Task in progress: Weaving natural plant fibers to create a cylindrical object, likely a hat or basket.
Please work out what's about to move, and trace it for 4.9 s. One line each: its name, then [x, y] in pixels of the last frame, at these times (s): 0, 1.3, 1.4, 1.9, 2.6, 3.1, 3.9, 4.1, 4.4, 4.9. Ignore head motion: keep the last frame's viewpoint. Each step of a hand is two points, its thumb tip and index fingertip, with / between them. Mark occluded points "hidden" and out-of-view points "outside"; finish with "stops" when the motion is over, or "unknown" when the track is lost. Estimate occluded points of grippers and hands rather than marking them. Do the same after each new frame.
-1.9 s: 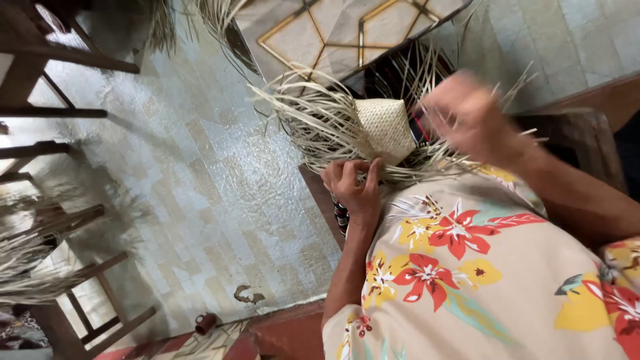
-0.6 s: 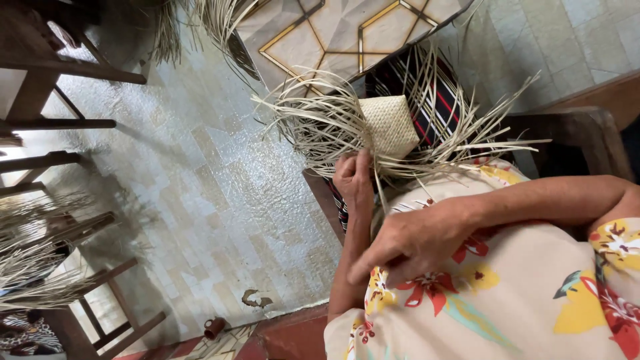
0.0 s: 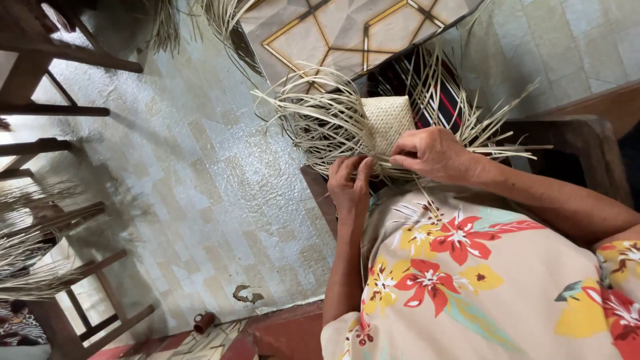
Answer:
left hand: [365, 157]/[365, 157] [373, 155]/[376, 157] [373, 156]/[377, 156] [383, 160]/[379, 159] [370, 157]/[375, 161] [373, 152]/[375, 166] [368, 139]/[368, 148] [315, 121]/[310, 120] [372, 157]/[371, 153] [374, 148]/[368, 150]
right hand: [393, 160]/[393, 155] [394, 191]/[409, 190] [396, 165]/[398, 172] [394, 163]/[383, 168] [370, 155]/[364, 155] [401, 170]/[390, 166] [404, 170]/[414, 169] [402, 173]/[410, 169] [398, 173]/[408, 171] [384, 164]/[390, 154]

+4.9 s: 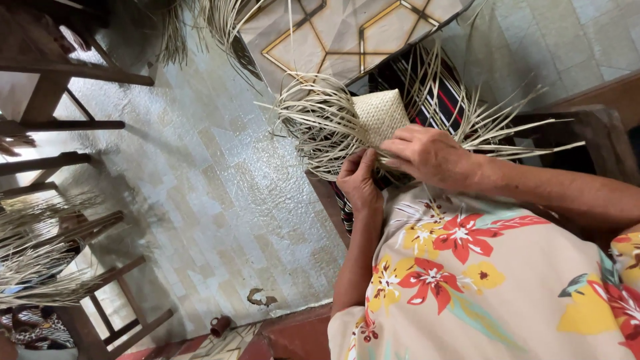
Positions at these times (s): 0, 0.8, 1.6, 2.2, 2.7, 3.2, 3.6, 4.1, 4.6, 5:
partly woven straw basket with loose fiber strands: [379, 123] [373, 123] [369, 122] [371, 121] [362, 122] [362, 122] [372, 118] [369, 124] stops
left hand: [372, 148]/[367, 150] [365, 147]/[368, 156] [380, 181]/[370, 175] [336, 188]/[334, 181] [355, 224]/[354, 223] [341, 236]/[347, 237] [356, 150]/[352, 145] [356, 159]/[357, 156] [360, 161]/[361, 157] [362, 164]/[365, 165]
right hand: [382, 164]/[388, 153] [367, 152]/[366, 150] [382, 144]/[379, 139] [385, 151]/[384, 151] [422, 208]/[411, 202] [551, 261]/[508, 254] [381, 157]/[382, 152] [375, 169]/[381, 166] [369, 157]/[358, 161] [362, 156]/[346, 149]

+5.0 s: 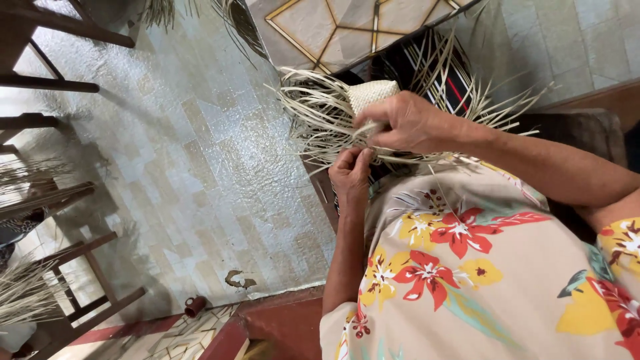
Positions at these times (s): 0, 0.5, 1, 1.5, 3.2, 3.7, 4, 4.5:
partly woven straw basket with loose fiber strands: [376, 109] [378, 108] [382, 107] [382, 106] [390, 111] [390, 111] [390, 109] [386, 106]
left hand: [365, 149]/[368, 150] [367, 146]/[369, 153] [370, 142]/[372, 151] [371, 137]/[373, 149] [384, 134]/[379, 149] [364, 125]/[365, 135] [343, 130]/[342, 135] [378, 132]/[371, 144]
right hand: [369, 140]/[353, 132] [356, 137]/[346, 135] [381, 157]/[403, 160] [389, 145]/[383, 142] [486, 106]/[484, 60] [403, 157]/[411, 154] [397, 155]/[408, 154] [391, 154]/[403, 151]

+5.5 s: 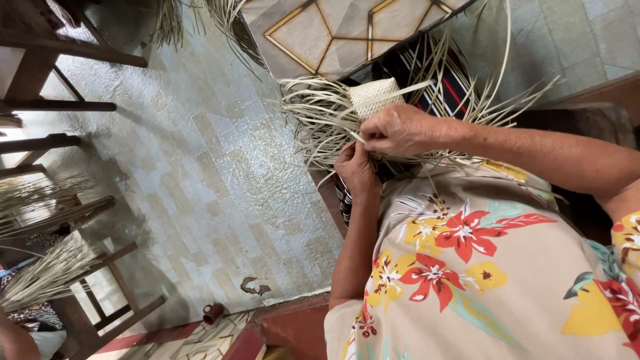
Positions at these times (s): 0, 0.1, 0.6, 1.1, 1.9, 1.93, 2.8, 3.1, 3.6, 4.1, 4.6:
left hand: [365, 131]/[366, 141] [365, 128]/[368, 144] [390, 176]/[386, 178] [366, 152]/[365, 151] [369, 152]/[369, 146] [370, 152]/[369, 146] [377, 142]/[382, 142] [382, 144]/[382, 140] [385, 145]/[384, 150] [379, 143]/[383, 145] [375, 141]/[380, 149]
right hand: [365, 151]/[371, 147] [360, 183]/[363, 176] [384, 134]/[376, 125] [382, 122]/[377, 87] [373, 132]/[376, 140] [377, 125]/[381, 138] [379, 151]/[381, 156] [392, 147]/[396, 147] [368, 143]/[361, 145] [377, 136]/[372, 131] [390, 158]/[399, 155]

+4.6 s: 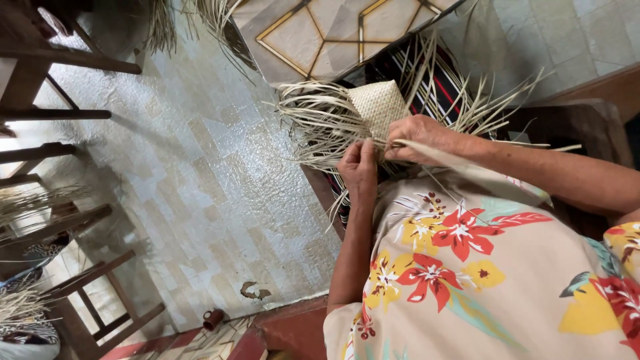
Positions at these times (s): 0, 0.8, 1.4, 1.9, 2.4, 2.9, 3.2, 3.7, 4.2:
left hand: [370, 143]/[375, 151] [376, 143]/[376, 150] [368, 140]/[372, 147] [368, 138]/[374, 149] [380, 133]/[378, 153] [375, 133]/[376, 140] [317, 127]/[314, 130] [369, 140]/[367, 145] [370, 134]/[364, 147]
right hand: [386, 159]/[394, 156] [379, 144]/[378, 155] [371, 134]/[369, 131] [374, 139]/[376, 135] unknown

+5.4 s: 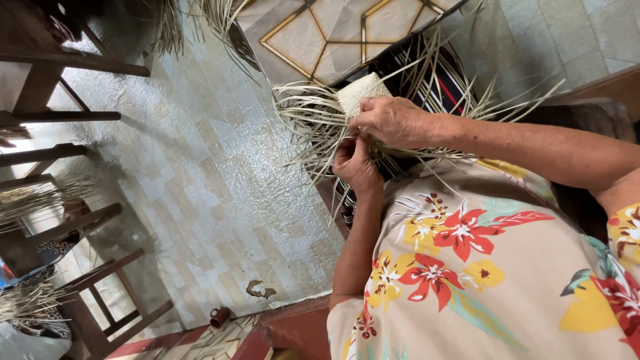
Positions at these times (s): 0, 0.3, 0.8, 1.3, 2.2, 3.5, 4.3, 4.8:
left hand: [366, 128]/[359, 140] [359, 133]/[361, 137] [356, 127]/[361, 143] [357, 126]/[361, 142] [344, 147]/[350, 146] [367, 147]/[365, 147] [359, 149]/[366, 154] [361, 145]/[369, 155]
right hand: [363, 130]/[355, 129] [358, 141]/[358, 133] [355, 183]/[351, 181] [362, 167]/[355, 131] [364, 221]/[352, 215] [374, 154]/[378, 154] [362, 154]/[356, 149] [379, 151]/[384, 152]

